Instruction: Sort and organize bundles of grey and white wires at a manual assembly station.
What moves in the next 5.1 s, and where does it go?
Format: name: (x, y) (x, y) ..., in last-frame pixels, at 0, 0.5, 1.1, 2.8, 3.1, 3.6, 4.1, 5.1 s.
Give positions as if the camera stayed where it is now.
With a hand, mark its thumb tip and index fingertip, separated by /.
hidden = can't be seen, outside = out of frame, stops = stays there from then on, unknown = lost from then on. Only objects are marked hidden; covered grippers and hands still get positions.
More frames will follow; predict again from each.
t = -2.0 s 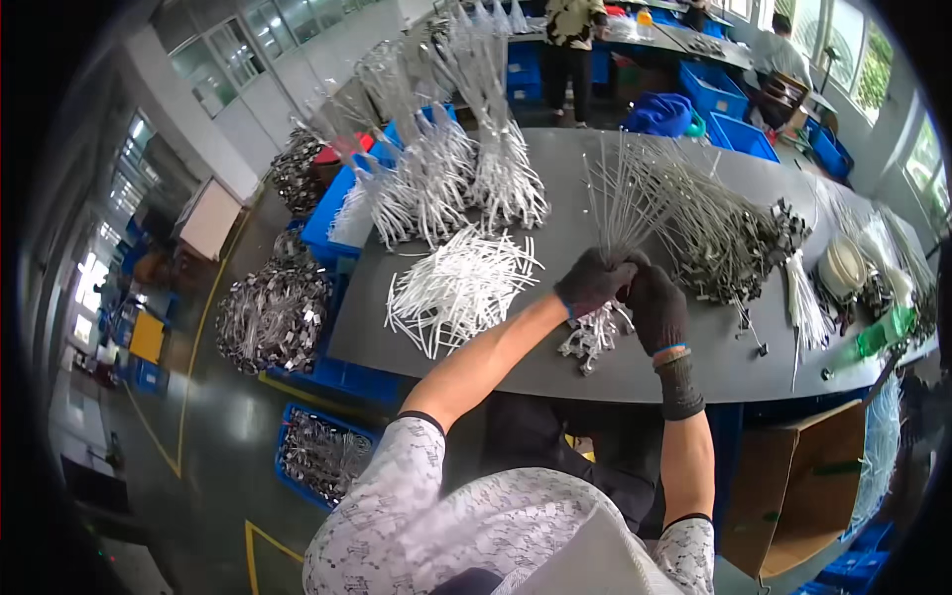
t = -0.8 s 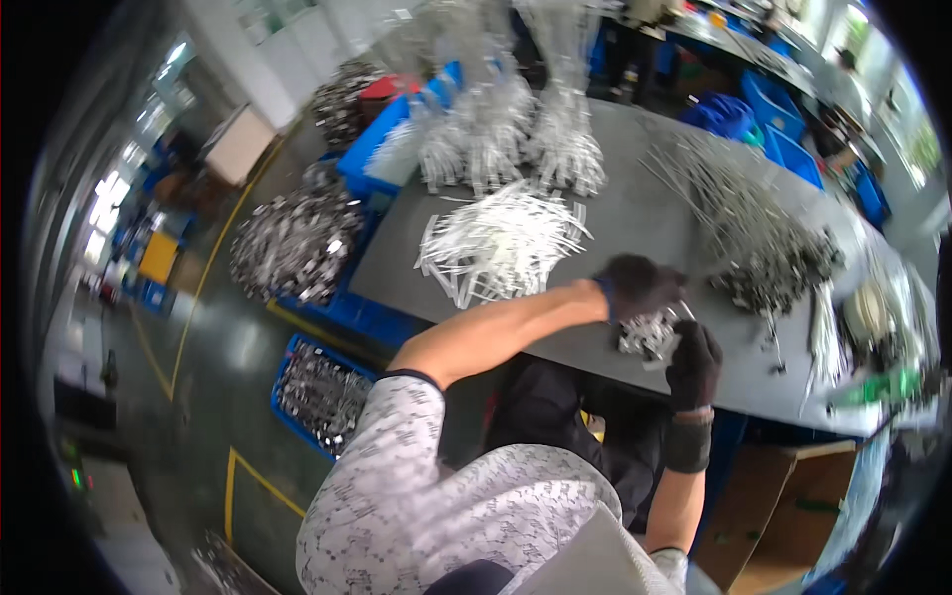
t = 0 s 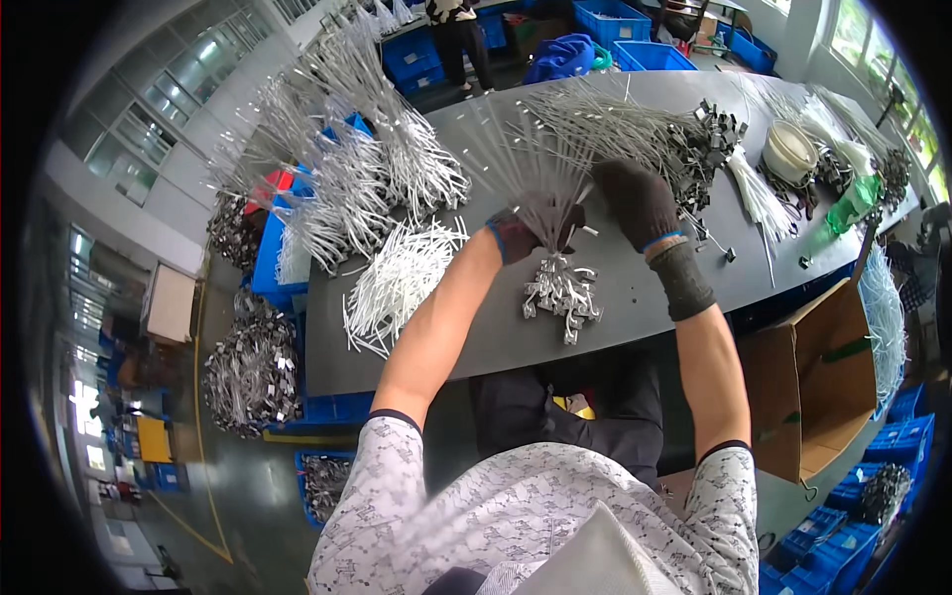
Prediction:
bundle of sleeved grey wires: (555, 250) (546, 242) (552, 244) (550, 249) (547, 246) (566, 233) (435, 212) (250, 274)
white cable tie: (586, 229) (563, 217) (520, 239) (517, 236) (528, 238) (552, 233) hidden hidden
left hand: (578, 222)/(581, 223) (551, 207)/(558, 212) (552, 217)/(555, 213) (543, 224)/(548, 221) (548, 233)/(553, 220) (553, 240)/(545, 236) (435, 181)/(469, 194) (253, 252)/(263, 258)
right hand: (602, 184)/(601, 166) (579, 221)/(569, 225) (568, 229)/(562, 234) (572, 240)/(566, 246) (561, 248)/(549, 243) (578, 238)/(580, 241) (659, 301)/(653, 297) (534, 305)/(538, 300)

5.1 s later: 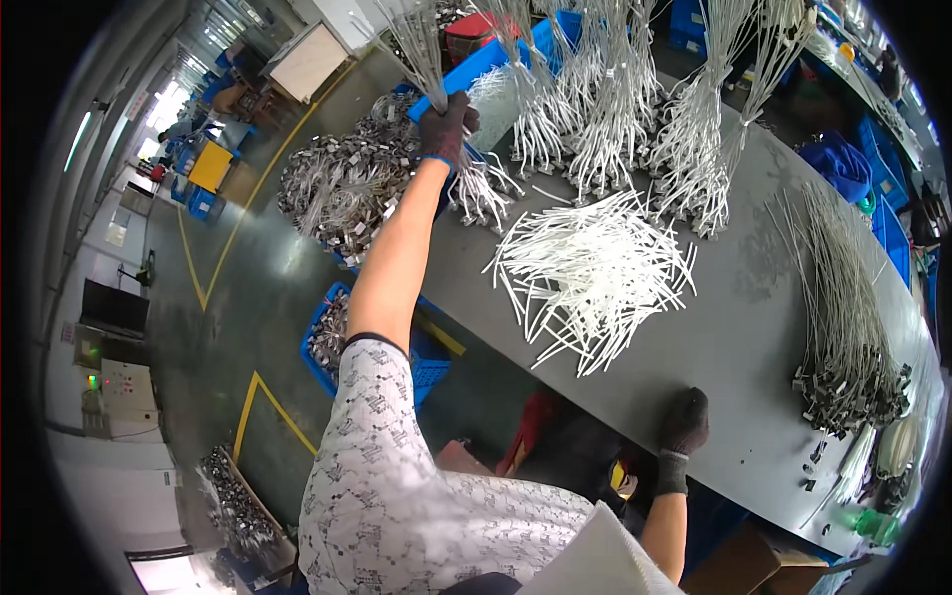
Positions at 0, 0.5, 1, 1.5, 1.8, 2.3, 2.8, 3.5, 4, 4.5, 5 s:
bundle of sleeved grey wires: (443, 116) (462, 128) stops
pile of white sleeves: (592, 272) (592, 272) (625, 272) (634, 282) (646, 288) (637, 288) (650, 289) (657, 286) (644, 284) stops
grey wire with metal clip: hidden hidden hidden hidden hidden hidden hidden hidden (822, 447) (782, 496) (716, 482)
white sleeve: hidden hidden hidden hidden hidden hidden hidden hidden hidden (643, 363) (754, 403)
left hand: (465, 92)/(471, 107) (520, 257)/(504, 245) (571, 243)/(566, 248) (602, 247)/(591, 232) (634, 265)/(621, 252) (588, 382)/(565, 334) (585, 292)/(575, 264) (619, 346)/(612, 334) (632, 357)/(618, 352) (638, 384)/(639, 384) (763, 444)/(762, 444)
right hand: (689, 395)/(693, 391) (690, 394)/(695, 391) (690, 399)/(697, 392) (692, 396)/(698, 391) (690, 395)/(696, 390) (691, 392)/(696, 387) (694, 433)/(696, 426) (720, 510)/(722, 504) (807, 487)/(827, 478) (722, 533)/(722, 533) (655, 551)/(658, 549)

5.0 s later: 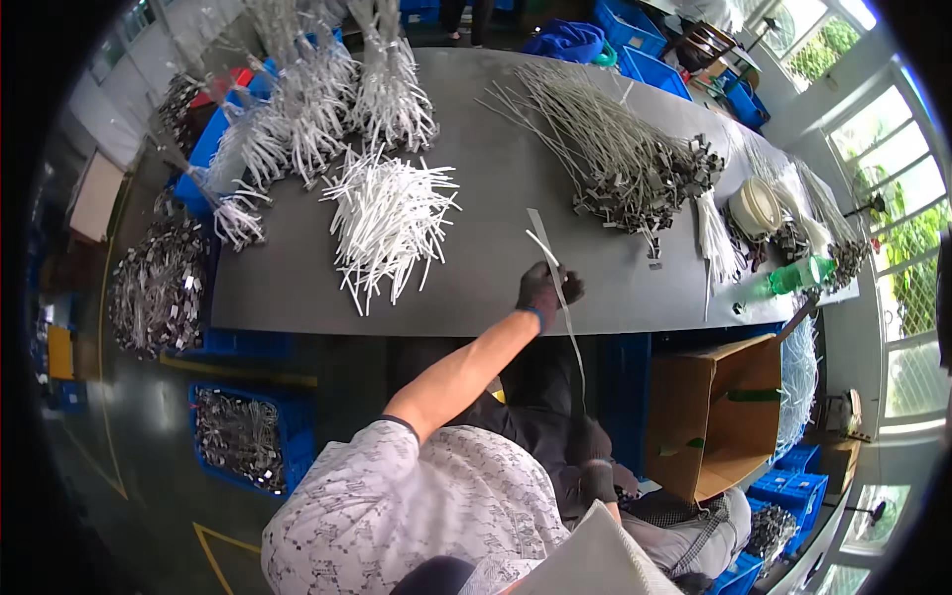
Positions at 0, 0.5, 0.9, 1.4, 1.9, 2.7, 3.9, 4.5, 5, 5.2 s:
grey wire with metal clip: (573, 335) (562, 317) (552, 196) (538, 196) (511, 185) stops
grey wire with metal clip: hidden hidden hidden hidden (644, 248) (574, 309) (507, 189) (549, 198) (514, 197) (514, 197)
white sleeve: (541, 247) (518, 208) (573, 281) (544, 264) (516, 236) stops
white sleeve: hidden hidden hidden hidden hidden (510, 233) (534, 271) (558, 283) (520, 257) (520, 257)
left hand: (568, 268)/(568, 269) (541, 233)/(543, 243) (584, 300)/(575, 306) (547, 289)/(545, 297) (425, 272)/(413, 270) (522, 256)/(524, 257) (551, 307)/(550, 299) (565, 313)/(556, 315) (466, 246)/(456, 251) (436, 251)/(423, 256)
right hand: (578, 429)/(580, 426) (570, 426)/(572, 424) (574, 344)/(574, 332) (575, 289)/(566, 284) (639, 275)/(644, 284) (575, 419)/(579, 419) (557, 323)/(562, 309) (549, 322)/(560, 304) (652, 260)/(665, 247) (632, 258)/(640, 255)

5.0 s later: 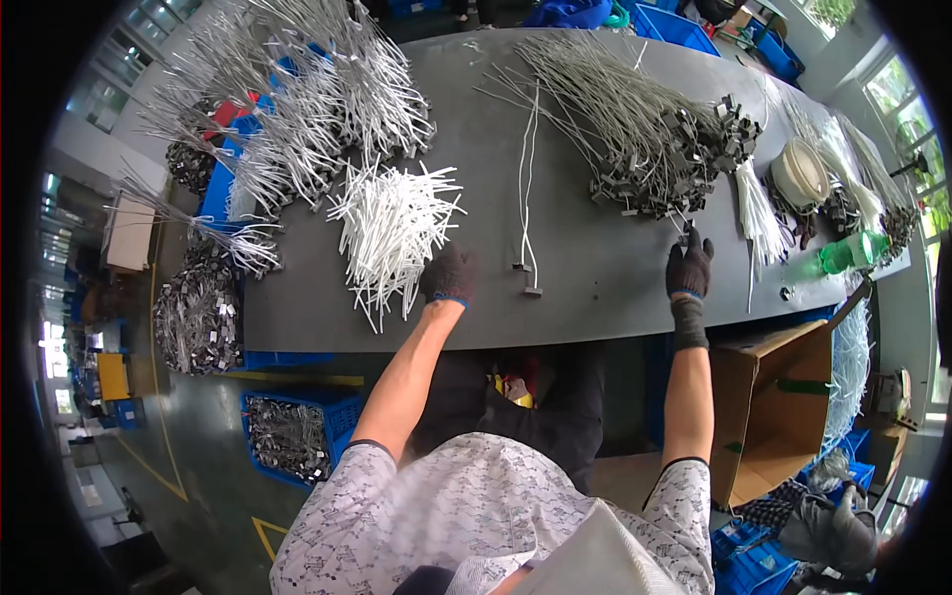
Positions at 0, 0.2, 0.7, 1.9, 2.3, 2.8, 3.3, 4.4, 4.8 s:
grey wire with metal clip: hidden (664, 220) (653, 249) (588, 318) (589, 191) (534, 192) (526, 195) stops
white sleeve: hidden hidden hidden (527, 228) (584, 290) (529, 243) (536, 259) stops
white sleeve: hidden hidden hidden hidden hidden hidden hidden (521, 193) (554, 226)
left hand: (473, 251)/(466, 256) (446, 258)/(436, 263) (454, 273)/(452, 276) (537, 254)/(538, 263) (588, 321)/(578, 324) (536, 265)/(529, 272) (412, 305)/(402, 305) (547, 218)/(549, 216) (569, 260)/(567, 264)
right hand: (682, 246)/(695, 231) (660, 244)/(670, 239) (645, 291)/(652, 296) (607, 432)/(612, 425) (583, 343)/(600, 317) (614, 272)/(618, 265) (634, 242)/(638, 247) (609, 417)/(611, 413) (614, 424)/(614, 419)

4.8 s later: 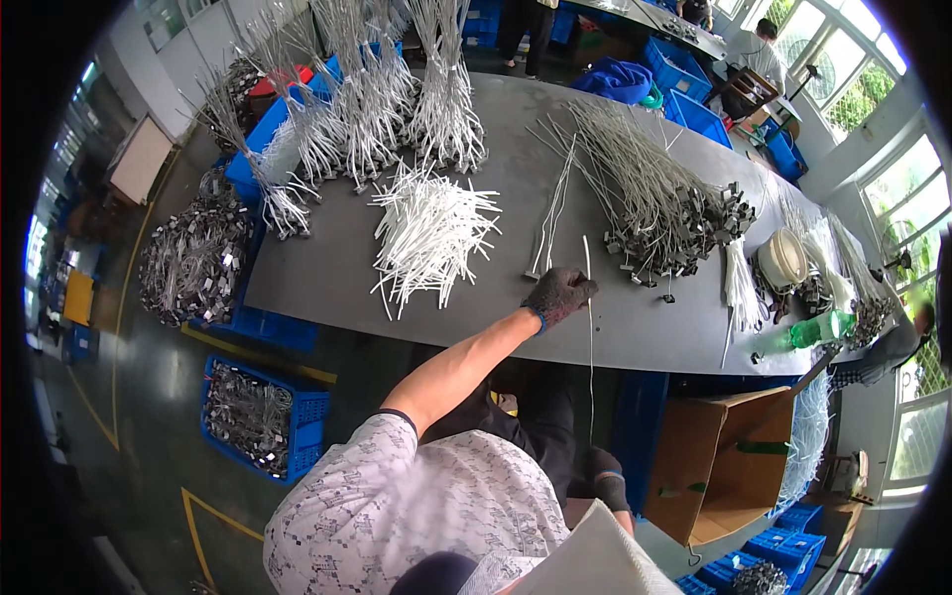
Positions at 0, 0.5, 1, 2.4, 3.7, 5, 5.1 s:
grey wire with metal clip: (591, 350) (588, 220) (570, 213) stops
grey wire with metal clip: hidden hidden hidden (619, 393) (583, 369) (547, 204) (547, 204)
white sleeve: (588, 257) (588, 306) hidden hidden hidden hidden hidden
white sleeve: hidden hidden hidden hidden (582, 296) (526, 257) (526, 257)
left hand: (593, 287)/(590, 291) (593, 335)/(592, 340) (489, 286)/(474, 277) (462, 307)/(463, 306) (580, 304)/(581, 308) (457, 302)/(450, 301) (460, 301)/(453, 301)
right hand: (588, 456)/(588, 453) (595, 337)/(610, 323) (646, 291)/(656, 276) (580, 485)/(580, 480) (577, 462)/(579, 458) (655, 304)/(661, 311) (656, 309)/(659, 317)

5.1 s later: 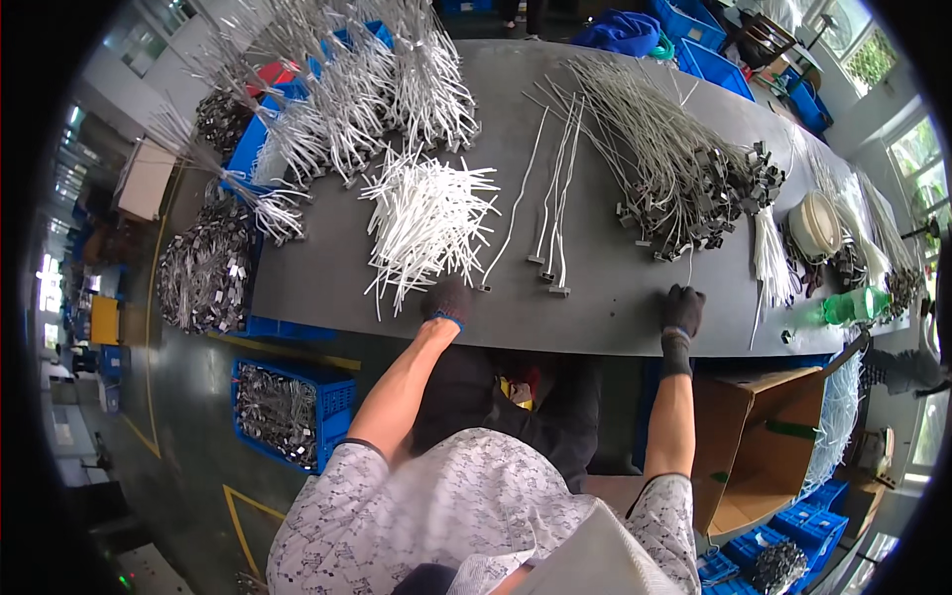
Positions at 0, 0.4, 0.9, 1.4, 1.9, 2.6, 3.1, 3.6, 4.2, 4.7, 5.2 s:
grey wire with metal clip: (690, 263) (655, 347) (653, 361) (591, 335) (584, 215) (560, 202) (548, 218) stops
grey wire with metal clip: hidden hidden hidden hidden hidden hidden (680, 271) (632, 384) (612, 376) (612, 374) (630, 343)
white sleeve: hidden hidden (540, 220) (517, 192) (604, 285) (553, 269) (537, 281) stops
white sleeve: hidden hidden hidden hidden hidden hidden hidden (496, 281) (576, 252) (569, 250) (618, 351)
left hand: (463, 291)/(456, 291) (493, 249)/(484, 245) (545, 249)/(546, 250) (543, 218)/(547, 222) (609, 309)/(606, 316) (543, 278)/(534, 288) (461, 291)/(448, 291) (504, 305)/(507, 303) (598, 281)/(601, 286) (587, 280)/(590, 283) (610, 368)/(608, 358)
right hand: (676, 286)/(681, 294) (619, 443)/(618, 439) (608, 470)/(609, 465) (608, 446)/(612, 439) (604, 370)/(611, 354) (643, 276)/(658, 267) (655, 300)/(652, 301) (608, 495)/(610, 496) (604, 477)/(606, 471) (597, 468)/(601, 460) (602, 372)/(623, 347)

